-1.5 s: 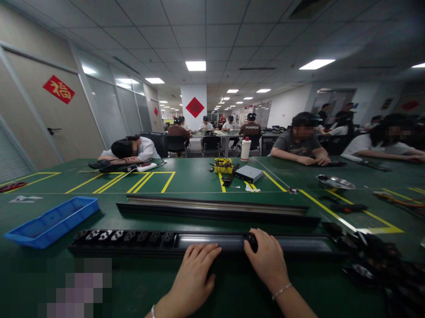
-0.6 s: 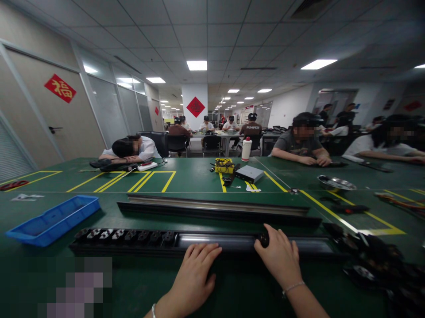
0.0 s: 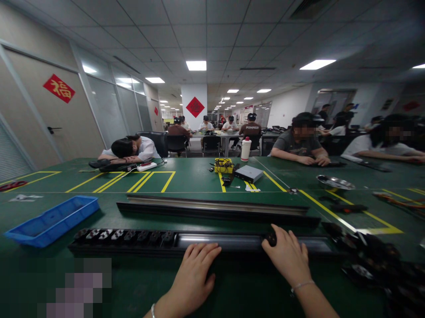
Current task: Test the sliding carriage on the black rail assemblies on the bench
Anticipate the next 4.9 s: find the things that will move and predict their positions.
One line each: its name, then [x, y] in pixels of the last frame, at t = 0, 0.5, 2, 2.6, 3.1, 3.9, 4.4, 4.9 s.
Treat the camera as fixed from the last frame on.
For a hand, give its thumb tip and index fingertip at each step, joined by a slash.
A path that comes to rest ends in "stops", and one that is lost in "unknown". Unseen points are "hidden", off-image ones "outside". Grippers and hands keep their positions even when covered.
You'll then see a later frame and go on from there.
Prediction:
black socket-style sliding carriage: [272, 238] [275, 238] [285, 241] [291, 241] [295, 242] [308, 242] [314, 243] [322, 243]
right hand: [268, 239]/[273, 227] [272, 239]/[276, 226] [280, 241]/[285, 232] [283, 240]/[293, 232] [288, 240]/[295, 232] [299, 241]/[308, 234] [304, 240]/[318, 237] [311, 239]/[325, 236]

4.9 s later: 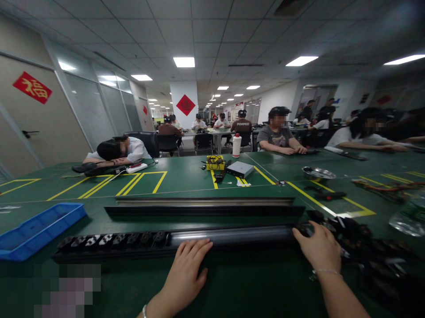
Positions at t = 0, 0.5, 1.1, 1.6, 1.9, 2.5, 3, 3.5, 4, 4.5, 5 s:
black socket-style sliding carriage: [306, 230] [314, 229] [321, 228] [325, 228] [326, 228] hidden hidden hidden hidden hidden hidden
left hand: [197, 269]/[213, 245] [197, 268]/[213, 246] [197, 268]/[213, 246] [196, 268]/[212, 246] [195, 268]/[212, 245] [195, 267]/[213, 244] [185, 247]/[192, 231] [177, 240]/[176, 229] [177, 239]/[180, 230] [175, 238]/[171, 224] [175, 239]/[171, 224]
right hand: [297, 227]/[309, 223] [306, 226]/[319, 224] [312, 223]/[324, 224] [318, 224]/[326, 225] [320, 224]/[325, 226] unknown

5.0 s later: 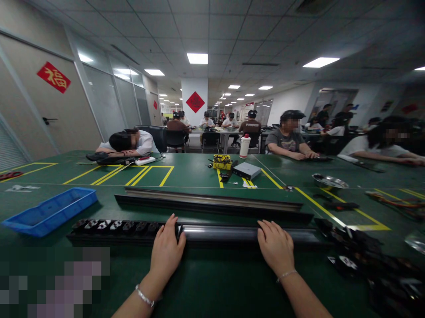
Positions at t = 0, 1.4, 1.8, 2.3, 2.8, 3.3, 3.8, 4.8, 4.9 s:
black socket-style sliding carriage: [171, 230] [179, 228] [180, 228] [181, 228] [183, 228] [184, 228] [186, 228] [194, 228] [194, 228]
left hand: [180, 232]/[177, 218] [180, 234]/[174, 219] [180, 233]/[176, 220] [181, 234]/[178, 221] [183, 235]/[177, 220] [185, 236]/[180, 222] [187, 236]/[182, 223] [193, 242]/[190, 226] [193, 243]/[190, 227]

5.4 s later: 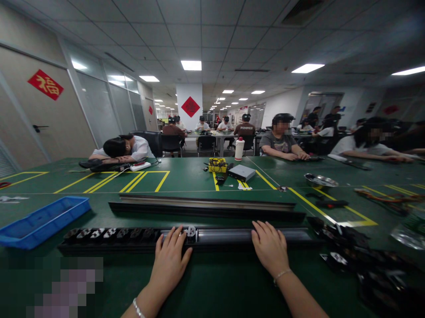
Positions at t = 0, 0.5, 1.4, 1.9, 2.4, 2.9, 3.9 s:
black socket-style sliding carriage: [191, 232] [193, 232] [197, 232] [200, 232] [201, 232] [203, 232] [207, 233]
left hand: [186, 247]/[187, 234] [186, 247]/[188, 234] [188, 254]/[194, 234] [190, 254]/[195, 234] [191, 252]/[197, 234] [191, 253]/[197, 234] [198, 248]/[202, 233]

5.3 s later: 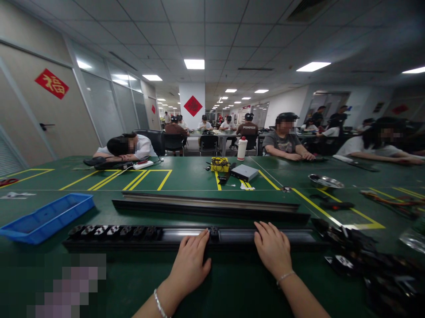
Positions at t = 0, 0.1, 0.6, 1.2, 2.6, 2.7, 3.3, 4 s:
black socket-style sliding carriage: [214, 231] [214, 232] [214, 232] [218, 232] [227, 232] stops
left hand: [206, 259]/[210, 234] [207, 257]/[210, 235] [208, 257]/[211, 236] [210, 260]/[215, 236] [213, 257]/[221, 237] stops
right hand: [258, 232]/[255, 224] [258, 232]/[255, 224] [258, 233]/[255, 224] [258, 233]/[255, 224] [239, 242]/[233, 236] [238, 244]/[231, 238] [237, 247]/[230, 240] [230, 238]/[233, 229]

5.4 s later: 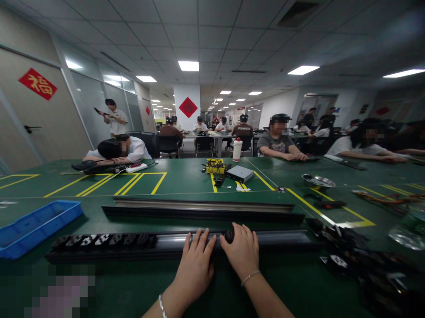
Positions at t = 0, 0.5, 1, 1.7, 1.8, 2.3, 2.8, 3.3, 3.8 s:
black socket-style sliding carriage: [228, 236] [235, 236] [236, 235] [246, 234] [247, 234] [251, 233] [259, 233] [263, 232] [267, 233]
right hand: [226, 236]/[233, 224] [232, 236]/[242, 226] [234, 236]/[241, 225] [243, 235]/[251, 224] [244, 235]/[251, 224] [249, 235]/[254, 223] [255, 233]/[262, 226] [260, 234]/[265, 222] [265, 232]/[269, 220]

